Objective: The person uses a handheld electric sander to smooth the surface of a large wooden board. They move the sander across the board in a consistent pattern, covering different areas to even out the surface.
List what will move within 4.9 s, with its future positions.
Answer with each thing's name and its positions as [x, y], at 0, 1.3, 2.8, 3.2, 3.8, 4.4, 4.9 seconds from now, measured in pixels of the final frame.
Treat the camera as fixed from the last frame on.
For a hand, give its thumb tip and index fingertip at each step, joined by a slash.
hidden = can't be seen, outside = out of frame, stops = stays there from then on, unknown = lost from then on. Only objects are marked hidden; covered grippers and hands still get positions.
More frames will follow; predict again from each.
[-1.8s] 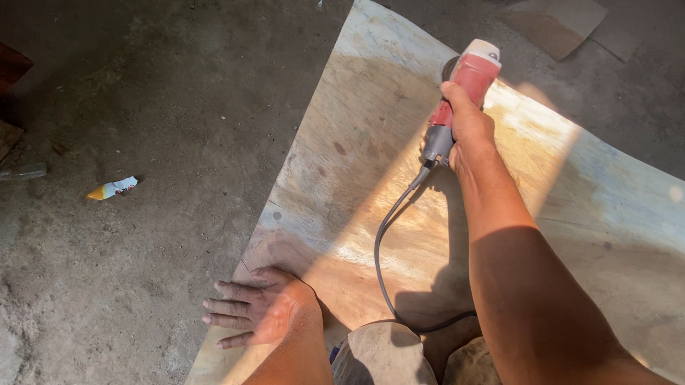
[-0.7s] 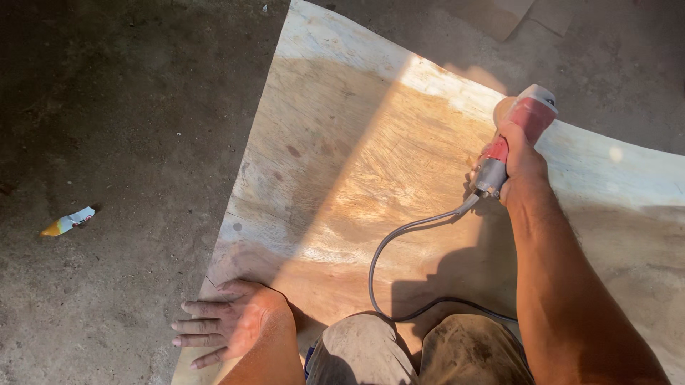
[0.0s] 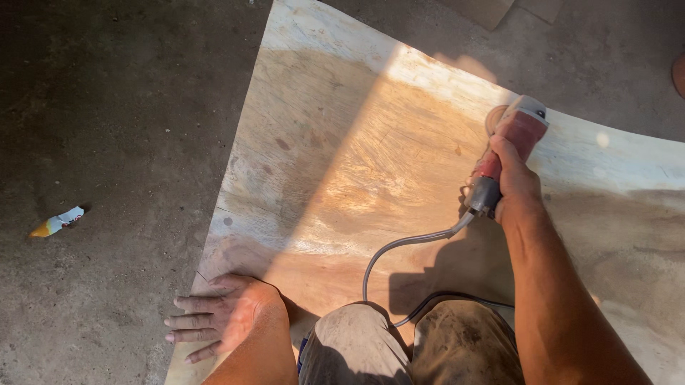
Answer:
red and gray corded electric sander: [512, 148] [434, 121] [553, 185] [527, 181] [526, 171] [541, 172] [432, 111]
right hand: [495, 138]/[488, 158] [417, 113]/[416, 133] [539, 176]/[528, 191] [512, 175]/[502, 195] [518, 168]/[509, 184] [527, 161]/[517, 182] [415, 103]/[414, 123]

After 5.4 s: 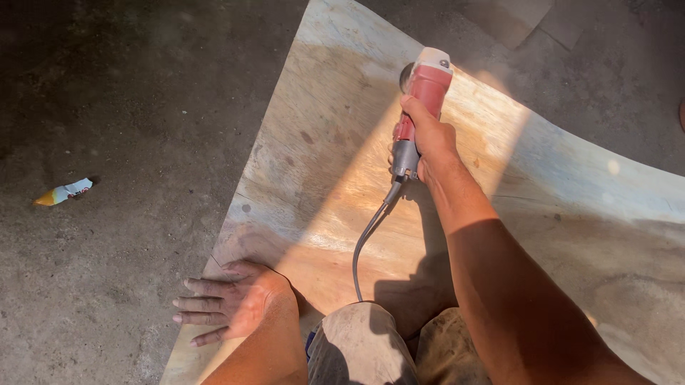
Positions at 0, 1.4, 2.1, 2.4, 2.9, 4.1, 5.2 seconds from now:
red and gray corded electric sander: [422, 105] [316, 117] [352, 77] [314, 95] [324, 83] [331, 37] [294, 129]
left hand: [214, 276]/[179, 287] [211, 279]/[176, 294] [211, 276]/[176, 293] [212, 277]/[177, 294] [215, 269]/[180, 289] [221, 263]/[181, 282] [213, 272]/[178, 292]
right hand: [403, 100]/[404, 120] [302, 125]/[311, 140] [334, 81]/[344, 99] [300, 103]/[312, 117] [306, 93]/[319, 105] [308, 46]/[325, 64] [283, 143]/[299, 154]

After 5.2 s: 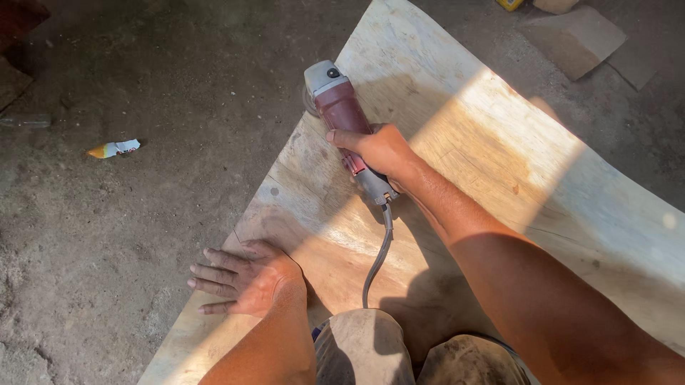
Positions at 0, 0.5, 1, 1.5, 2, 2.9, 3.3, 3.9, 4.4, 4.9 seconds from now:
red and gray corded electric sander: [349, 124] [467, 104] [365, 158] [498, 129] [343, 179] [406, 160] [528, 142] [399, 167] [544, 164] [392, 164]
left hand: [239, 242]/[203, 251] [247, 247]/[210, 256] [253, 257]/[214, 259] [247, 318]/[207, 316] [246, 316]/[204, 313] [252, 317]/[210, 318] [252, 314]/[219, 319] [254, 314]/[220, 319] stops
right hand: [335, 135]/[347, 149] [444, 99]/[445, 121] [350, 169]/[361, 181] [475, 119]/[473, 139] [329, 191]/[341, 197] [386, 165]/[394, 179] [507, 130]/[502, 146] [379, 175]/[388, 188] [524, 150]/[515, 167] [377, 173]/[385, 188]

